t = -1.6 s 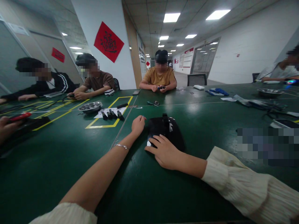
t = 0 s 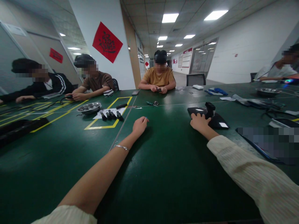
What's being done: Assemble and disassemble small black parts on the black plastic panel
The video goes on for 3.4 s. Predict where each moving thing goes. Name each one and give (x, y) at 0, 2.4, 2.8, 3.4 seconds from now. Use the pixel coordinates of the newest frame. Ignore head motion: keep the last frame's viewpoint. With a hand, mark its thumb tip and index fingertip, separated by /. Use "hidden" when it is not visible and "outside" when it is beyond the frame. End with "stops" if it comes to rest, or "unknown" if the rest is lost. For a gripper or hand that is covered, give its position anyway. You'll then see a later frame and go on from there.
glossy black plastic panel: (208, 118) (231, 117) stops
small black plastic bracket: (210, 109) (236, 105) (234, 100) (151, 127)
right hand: (193, 120)/(192, 116) (234, 108)/(241, 103) (232, 103)/(238, 97) (157, 130)/(154, 124)

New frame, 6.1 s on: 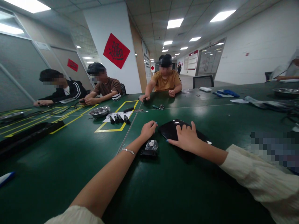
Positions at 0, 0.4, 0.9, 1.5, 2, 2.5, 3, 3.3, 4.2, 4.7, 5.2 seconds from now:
glossy black plastic panel: (183, 137) (184, 148) stops
small black plastic bracket: (149, 149) (149, 149) (149, 149) (149, 149) (149, 149) (149, 149) (152, 150) (154, 149) (186, 128) (186, 128) (183, 133)
right hand: (168, 139)/(177, 129) (195, 112)/(200, 108) (224, 116)/(227, 112) (226, 116)/(225, 115) (190, 124)/(185, 123) (163, 146)/(157, 135) (149, 171)/(140, 161) (156, 149)/(149, 144) (181, 122)/(180, 120) (182, 122)/(180, 123) (176, 127)/(176, 128)

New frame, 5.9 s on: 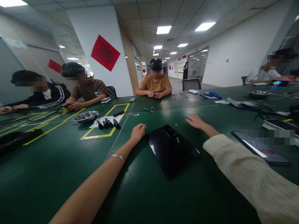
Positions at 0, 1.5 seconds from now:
left hand: (145, 126)/(146, 129) (153, 132)/(150, 129)
right hand: (186, 120)/(185, 117) (149, 131)/(153, 136)

